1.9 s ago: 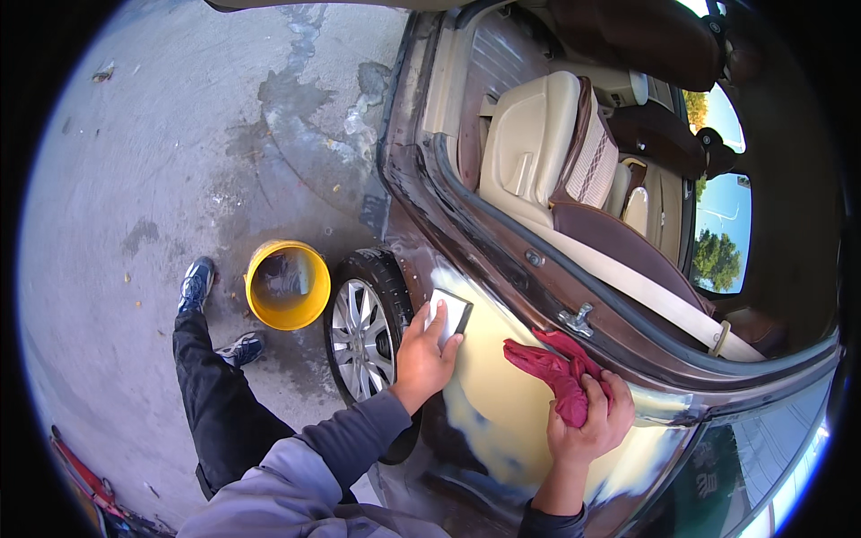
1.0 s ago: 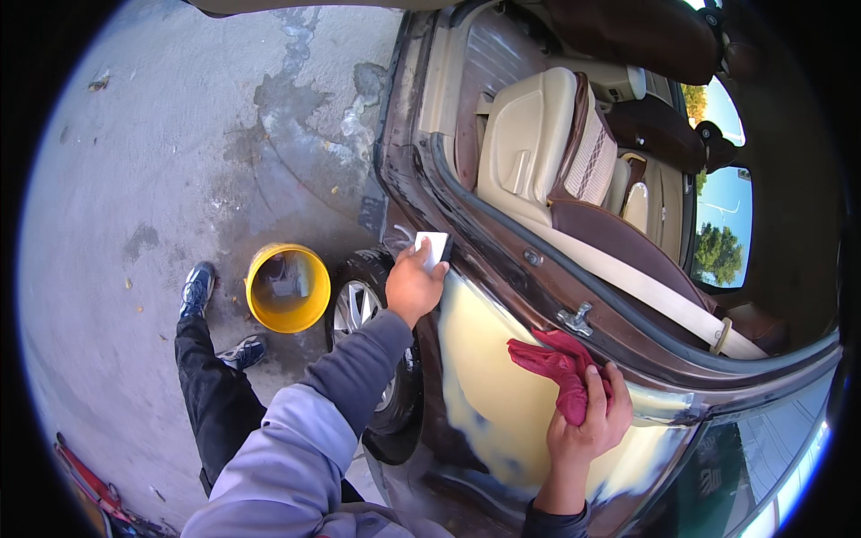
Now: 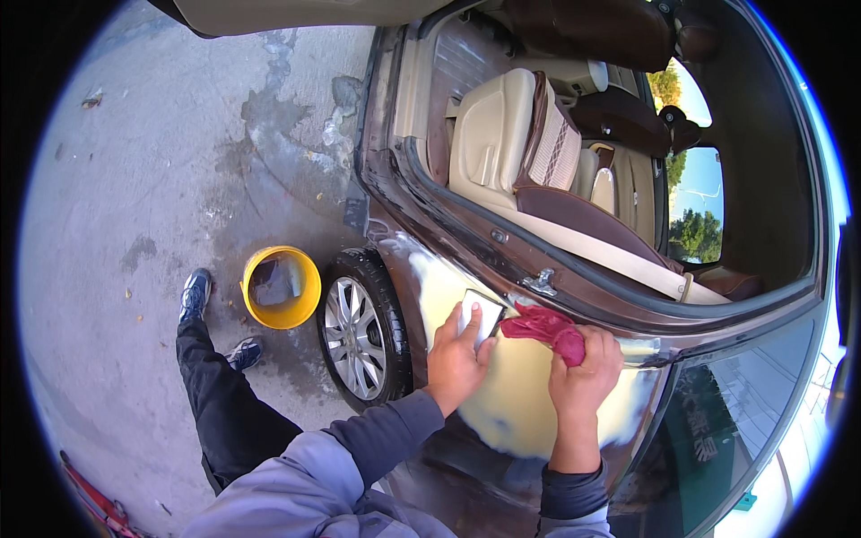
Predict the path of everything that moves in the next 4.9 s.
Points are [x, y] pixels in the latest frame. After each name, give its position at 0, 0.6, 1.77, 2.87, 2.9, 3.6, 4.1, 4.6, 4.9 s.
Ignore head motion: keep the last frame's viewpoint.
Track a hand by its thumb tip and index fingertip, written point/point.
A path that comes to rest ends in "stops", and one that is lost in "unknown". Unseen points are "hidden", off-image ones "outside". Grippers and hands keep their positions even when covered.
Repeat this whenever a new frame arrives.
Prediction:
white and black sanding block: [479, 317] [415, 256] [409, 285] [400, 260] [404, 263] [404, 269] [424, 291] [395, 262] [405, 267]
red cloth rag: [549, 331] [601, 358] [601, 362] [599, 356] [599, 355] [514, 320] [502, 313] [626, 370] [626, 370]
left hand: [483, 329]/[468, 293] [442, 279]/[416, 257] [416, 297]/[400, 272] [420, 287]/[404, 259] [422, 289]/[406, 261] [420, 289]/[403, 264] [427, 295]/[412, 266] [414, 279]/[394, 257] [417, 282]/[398, 256]
right hand: [568, 344]/[582, 330] [605, 387]/[624, 364] [614, 397]/[630, 370] [611, 383]/[619, 359] [609, 382]/[616, 356] [519, 337]/[529, 323] [510, 323]/[520, 312] [614, 394]/[636, 375] [615, 397]/[636, 377]

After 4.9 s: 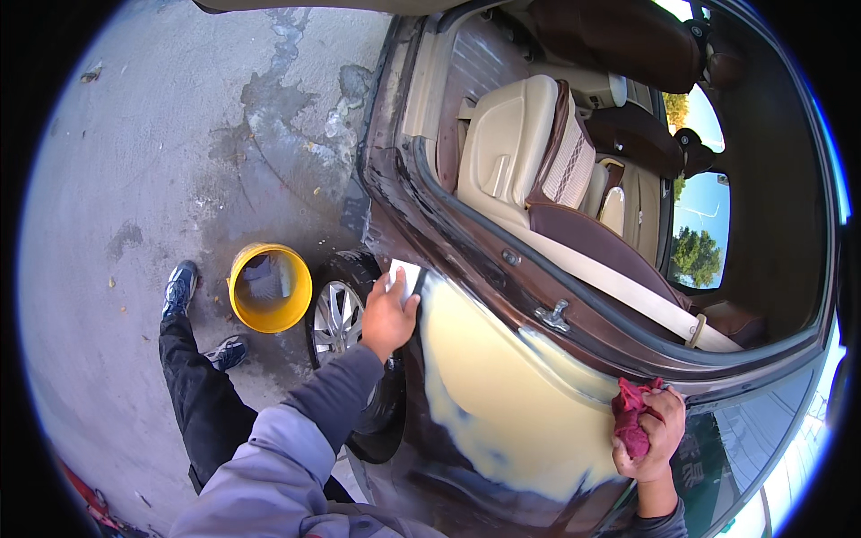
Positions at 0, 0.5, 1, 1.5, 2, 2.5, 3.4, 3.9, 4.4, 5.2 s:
white and black sanding block: [405, 281] [428, 297] [391, 273] [418, 302] [422, 283] [409, 244] [424, 283] [440, 398] [431, 344] [441, 380]
red cloth rag: [632, 413] [631, 411] [631, 409] [631, 411] [630, 411] [629, 410] [631, 407] [639, 455] stops
left hand: [418, 298]/[399, 269] [430, 309]/[414, 277] [413, 302]/[396, 275] [421, 304]/[406, 275] [435, 300]/[419, 267] [422, 265]/[404, 238] [428, 306]/[419, 268] [445, 404]/[435, 371] [440, 364]/[430, 328] [441, 404]/[441, 377]
right hand: [618, 439]/[642, 422] [617, 437]/[640, 420] [614, 437]/[640, 420] [616, 439]/[640, 422] [615, 439]/[639, 422] [615, 435]/[640, 419] [617, 428]/[642, 413] [619, 474]/[643, 469] [612, 482]/[636, 476] [620, 471]/[643, 467]

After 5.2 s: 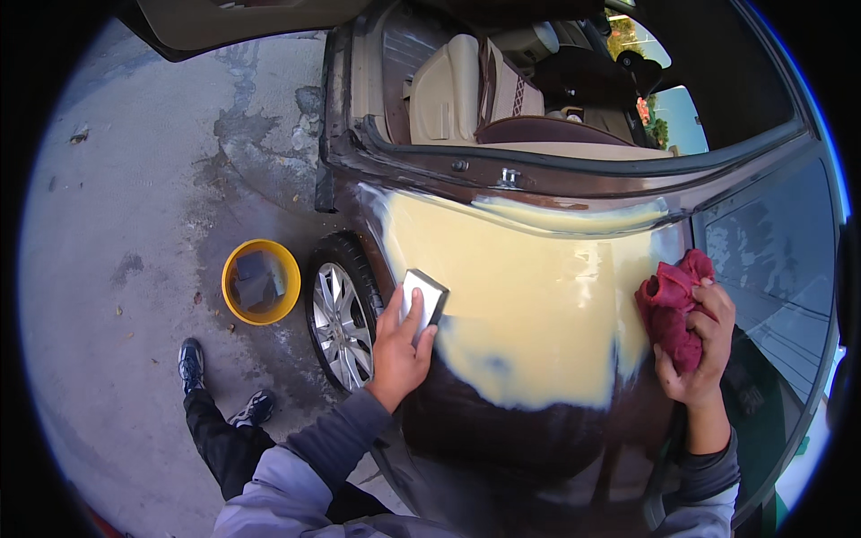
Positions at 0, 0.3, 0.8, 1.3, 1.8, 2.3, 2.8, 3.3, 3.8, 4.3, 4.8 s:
white and black sanding block: [421, 304] [434, 316] [414, 257] [397, 199] [481, 246] [483, 242] [363, 194] [352, 214] [396, 266] [428, 383] [391, 251]
left hand: [431, 335]/[419, 298] [442, 350]/[432, 310] [426, 279]/[408, 242] [412, 210]/[390, 188] [489, 277]/[469, 232] [490, 264]/[466, 221] [384, 204]/[366, 193] [359, 208]/[338, 194] [408, 269]/[377, 221] [440, 408]/[412, 334] [405, 247]/[372, 217]
right hand: [666, 348]/[689, 321] [666, 346]/[688, 321] [665, 350]/[687, 321] [661, 351]/[684, 323] [654, 355]/[678, 324] [652, 360]/[678, 326] [656, 364]/[681, 331] [656, 370]/[682, 337] stops

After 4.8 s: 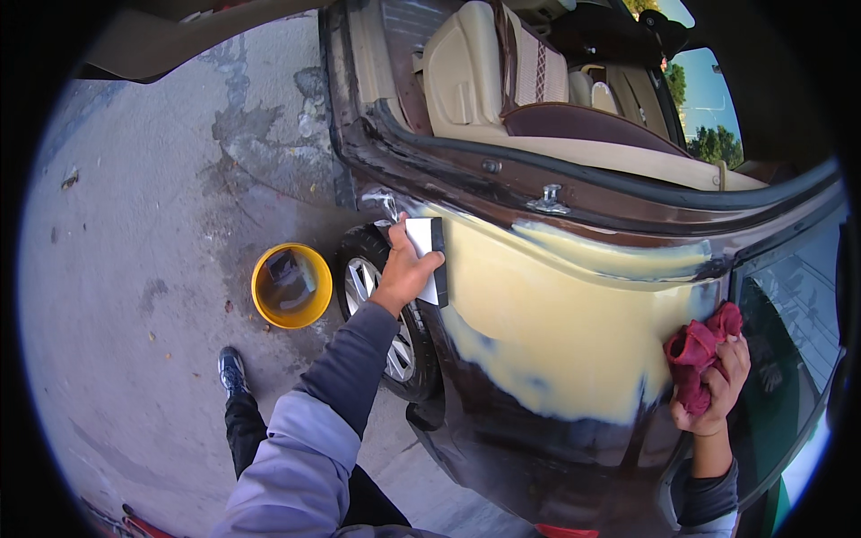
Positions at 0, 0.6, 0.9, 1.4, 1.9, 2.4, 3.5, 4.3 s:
white and black sanding block: [425, 258] [453, 332] [439, 286] [428, 269] [442, 287] [454, 319] [453, 316] [442, 263]
red cloth rag: [697, 354] [697, 351] [693, 354] [669, 328] [657, 317] [641, 288] [642, 327] [672, 312]
left hand: [440, 256]/[401, 221] [470, 329]/[425, 291] [448, 277]/[408, 259] [433, 246]/[406, 234] [452, 273]/[418, 253] [465, 306]/[431, 285] [468, 306]/[440, 284] [449, 246]/[426, 228]
right hand: [677, 394]/[705, 369] [679, 390]/[705, 367] [673, 394]/[700, 368] [669, 362]/[673, 327] [637, 340]/[663, 332] [632, 312]/[654, 286] [645, 375]/[633, 359] [664, 348]/[683, 301]

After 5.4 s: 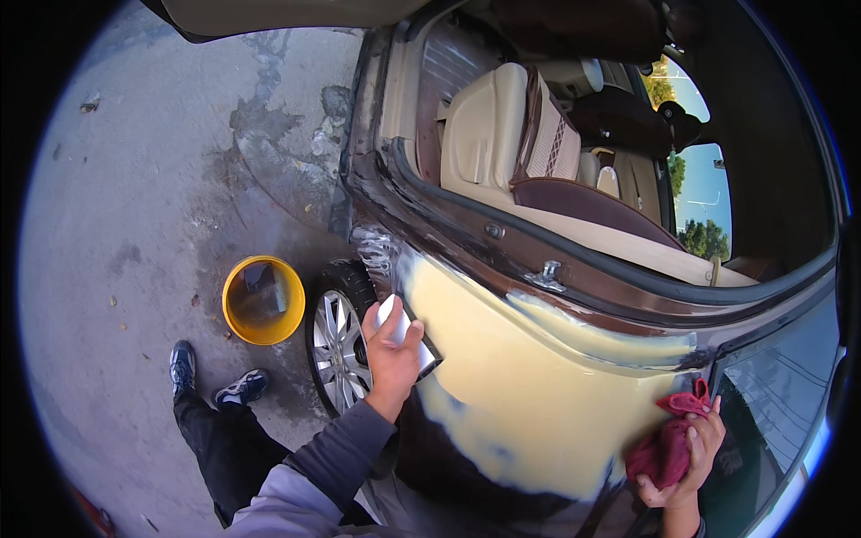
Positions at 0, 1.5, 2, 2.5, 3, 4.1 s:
white and black sanding block: [408, 338] [418, 326] [442, 314] [427, 361] [421, 268] [266, 348]
red cloth rag: [669, 443] [666, 444] [668, 442] [670, 444] [670, 447] [372, 371]
left hand: [419, 297]/[402, 278] [426, 294]/[407, 276] [452, 304]/[431, 279] [441, 326]/[420, 302] [429, 255]/[411, 237] [266, 328]/[266, 310]
right hand: [638, 478]/[689, 428] [637, 481]/[691, 428] [640, 480]/[694, 424] [641, 480]/[694, 427] [642, 482]/[695, 429] [375, 383]/[399, 342]

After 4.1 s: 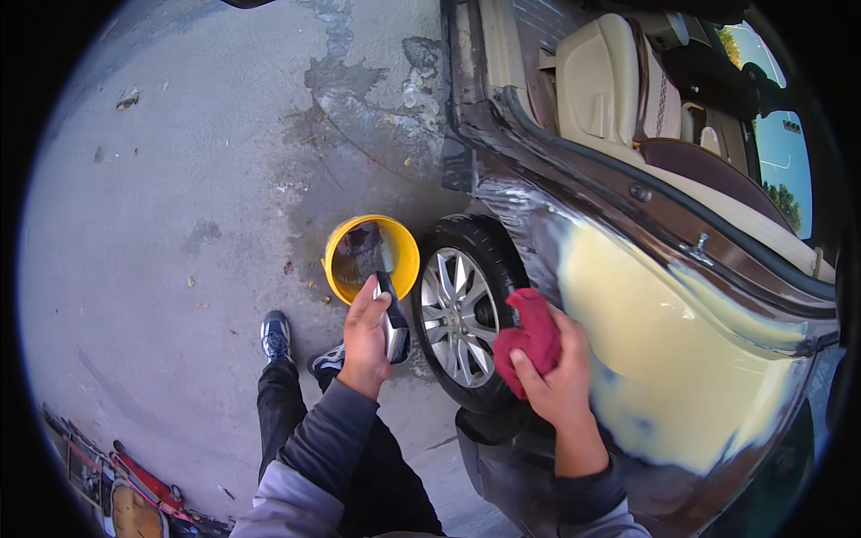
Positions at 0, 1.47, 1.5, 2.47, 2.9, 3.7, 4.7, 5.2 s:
white and black sanding block: [390, 317] [581, 325] [603, 328] [573, 268] [543, 286] [535, 284] [527, 256] [562, 229]
red cloth rag: [527, 342] [706, 398] [741, 410] [787, 388] [785, 391] [784, 397] [785, 395] [786, 390]
left hand: [391, 296]/[386, 275] [584, 308]/[561, 270] [613, 315]/[590, 270] [581, 254]/[550, 234] [554, 256]/[530, 240] [544, 240]/[519, 226] [532, 217]/[507, 203] [572, 220]/[543, 203]
right hand: [529, 354]/[558, 310] [690, 419]/[723, 356] [726, 432]/[764, 376] [767, 402]/[795, 380] [764, 413]/[792, 380] [763, 421]/[792, 387] [766, 423]/[797, 384] [770, 414]/[800, 376]

